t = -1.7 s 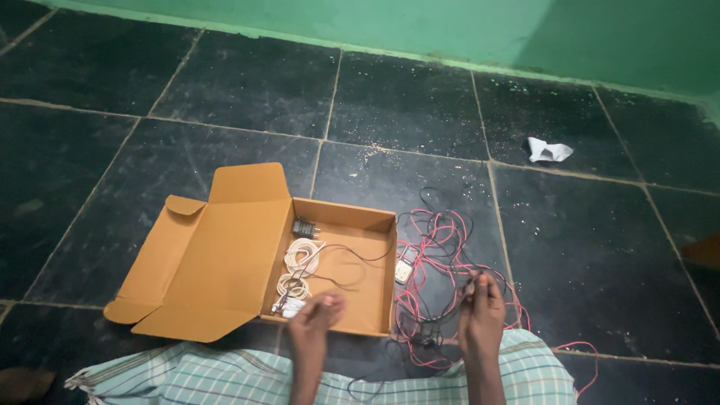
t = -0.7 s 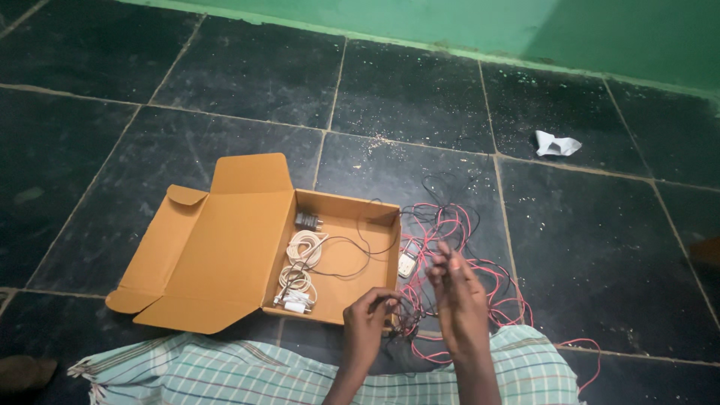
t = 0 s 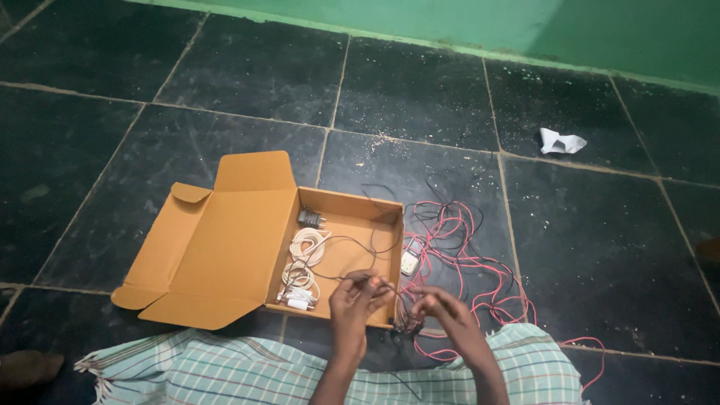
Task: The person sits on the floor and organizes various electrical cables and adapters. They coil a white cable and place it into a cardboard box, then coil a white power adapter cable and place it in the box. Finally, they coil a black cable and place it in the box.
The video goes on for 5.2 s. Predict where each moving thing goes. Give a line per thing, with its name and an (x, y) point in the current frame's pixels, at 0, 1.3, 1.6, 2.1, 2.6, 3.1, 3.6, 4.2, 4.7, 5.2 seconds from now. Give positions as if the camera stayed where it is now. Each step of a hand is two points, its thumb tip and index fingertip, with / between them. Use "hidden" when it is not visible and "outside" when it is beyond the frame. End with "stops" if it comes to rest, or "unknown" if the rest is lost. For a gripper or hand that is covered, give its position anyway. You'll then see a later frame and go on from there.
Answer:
tangled black cable: (403, 295) (418, 301) (415, 303) (408, 304) (429, 316) (426, 318) (421, 317) (411, 318) (402, 316) (405, 318)
left hand: (372, 280)/(374, 275) (409, 336)/(413, 333) (415, 322)/(417, 323) (387, 288)/(392, 285) (424, 350)/(426, 340) (409, 350)/(411, 344) (419, 344)/(424, 342) (402, 315)/(406, 310) (398, 311)/(397, 304) (403, 312)/(398, 305)
right hand: (428, 301)/(412, 291) (434, 263)/(426, 254) (421, 277)/(413, 268) (429, 315)/(420, 310) (448, 291)/(440, 285) (460, 291)/(455, 284) (439, 287)/(431, 283) (417, 327)/(419, 312) (405, 334)/(408, 323) (404, 330)/(411, 320)

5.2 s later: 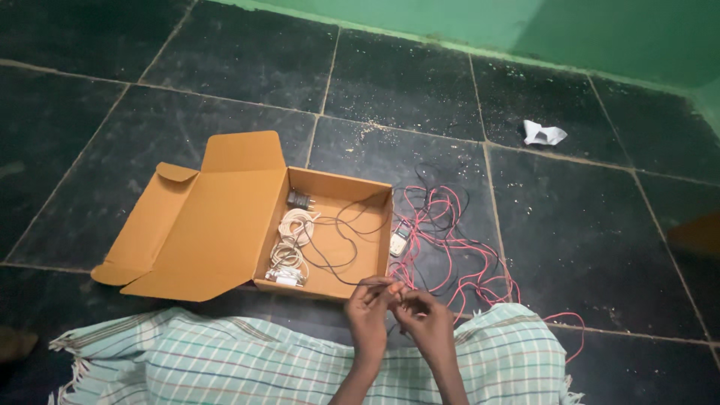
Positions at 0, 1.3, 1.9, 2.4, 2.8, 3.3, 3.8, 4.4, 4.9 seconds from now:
tangled black cable: (396, 295) (413, 289) (412, 288) (411, 289) (412, 286) (414, 289) (386, 293) (401, 292) (406, 291)
left hand: (394, 288)/(389, 281) (412, 302)/(412, 283) (405, 288)/(407, 275) (394, 279)/(393, 268) (394, 276)/(399, 265) (395, 307)/(404, 294) (378, 288)/(382, 276) (344, 265)/(349, 252) (405, 306)/(409, 297)
right hand: (395, 307)/(402, 298) (422, 297)/(420, 289) (418, 305)/(421, 298) (445, 308)/(444, 302) (466, 316)/(460, 307) (443, 287)/(429, 279) (398, 310)/(394, 302) (415, 304)/(411, 294) (414, 306)/(412, 294)

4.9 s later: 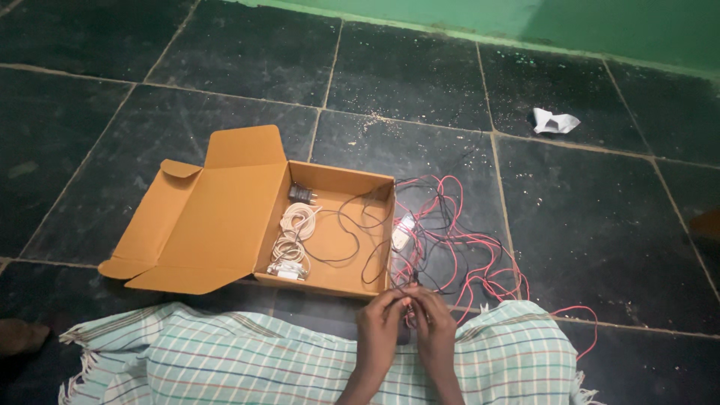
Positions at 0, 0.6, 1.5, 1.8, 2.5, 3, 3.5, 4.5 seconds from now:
left hand: (404, 301)/(408, 292) (366, 277)/(374, 271) (400, 302)/(409, 294) (392, 289)/(400, 284) (353, 232)/(356, 225) (418, 311)/(406, 286) (418, 310)/(414, 299) (404, 305)/(404, 295)
right hand: (414, 302)/(411, 289) (419, 296)/(416, 285) (417, 298)/(416, 287) (417, 298)/(416, 287) (427, 294)/(427, 284) (436, 295)/(437, 290) (429, 298)/(430, 294) (420, 295)/(418, 286)

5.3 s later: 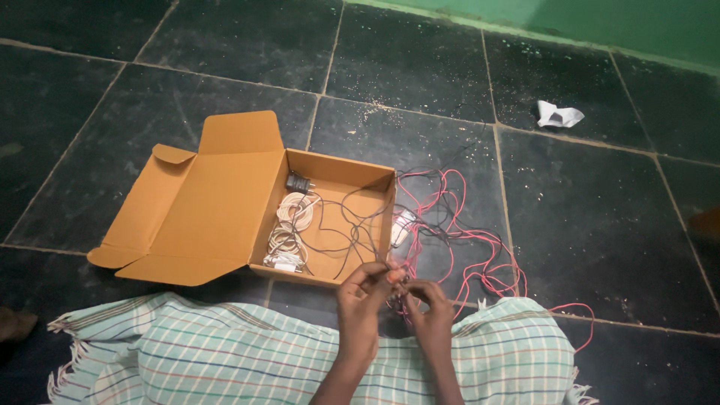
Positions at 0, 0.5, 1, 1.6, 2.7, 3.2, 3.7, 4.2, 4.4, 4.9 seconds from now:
tangled black cable: (399, 287) (400, 285) (414, 290) (416, 296) (408, 294) (405, 298) (410, 289) (422, 285) (417, 281) (411, 278)
left hand: (393, 277)/(392, 268) (394, 268)/(392, 261) (408, 291)/(420, 276) (405, 300)/(417, 286) (410, 303)/(411, 294) (355, 284)/(357, 276) (314, 286)/(306, 284) (424, 292)/(426, 274) (408, 290)/(411, 265) (407, 289)/(403, 268)
right hand: (406, 295)/(408, 286) (399, 299)/(401, 285) (424, 291)/(427, 283) (452, 302)/(442, 299) (411, 302)/(412, 289) (425, 290)/(426, 281) (430, 290)/(430, 279) (435, 289)/(438, 282) (434, 289)/(434, 284) (424, 296)/(425, 290)

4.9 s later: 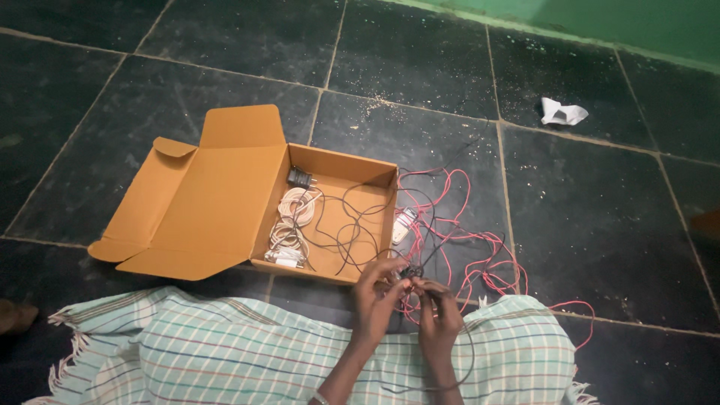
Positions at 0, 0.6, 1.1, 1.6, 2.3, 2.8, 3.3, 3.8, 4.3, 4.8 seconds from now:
tangled black cable: (411, 275) (406, 281) (403, 288) (393, 283) (392, 289) (387, 283) (383, 277) (384, 280) (396, 276) (395, 269)
left hand: (406, 285)/(402, 264) (404, 290)/(408, 278) (400, 294)/(401, 286) (335, 260)/(330, 248) (318, 235)/(323, 229) (383, 274)/(387, 274) (293, 220)/(297, 217) (321, 248)/(324, 246) (399, 281)/(401, 272) (371, 251)/(375, 246)
right hand: (423, 292)/(424, 286) (417, 295)/(418, 287) (402, 301)/(410, 285) (414, 287)/(414, 275) (400, 292)/(401, 283) (398, 294)/(399, 285) (409, 286)/(411, 278) (414, 282)/(416, 275) (409, 288)/(411, 277) (419, 283)/(421, 274)

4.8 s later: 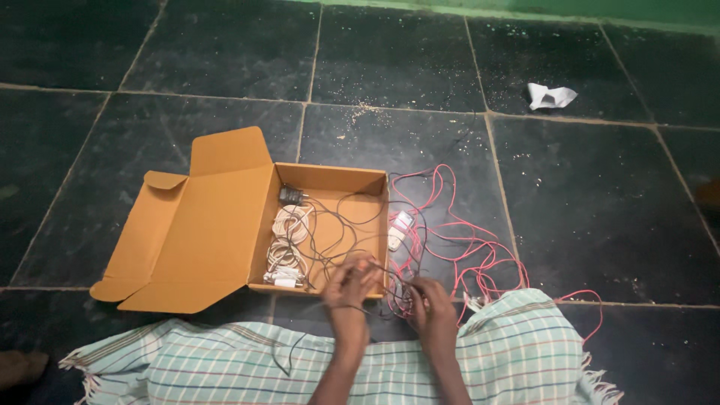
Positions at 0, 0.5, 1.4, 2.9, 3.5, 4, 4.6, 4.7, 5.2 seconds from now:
tangled black cable: (386, 279) (375, 283) (393, 295) (386, 292) (393, 291) (394, 290) stops
left hand: (359, 264)/(363, 258) (265, 237)/(271, 233) (432, 342)/(429, 331) (277, 237)/(287, 222) (426, 307)/(422, 282) (423, 293)/(428, 296) (395, 289)/(402, 295) (392, 290)/(400, 294) (378, 286)/(390, 290)
right hand: (412, 290)/(414, 281) (420, 289)/(420, 280) (430, 291)/(428, 278) (430, 285)/(431, 277) (432, 285)/(432, 274) (418, 296)/(417, 284) (410, 291)/(413, 277) stops

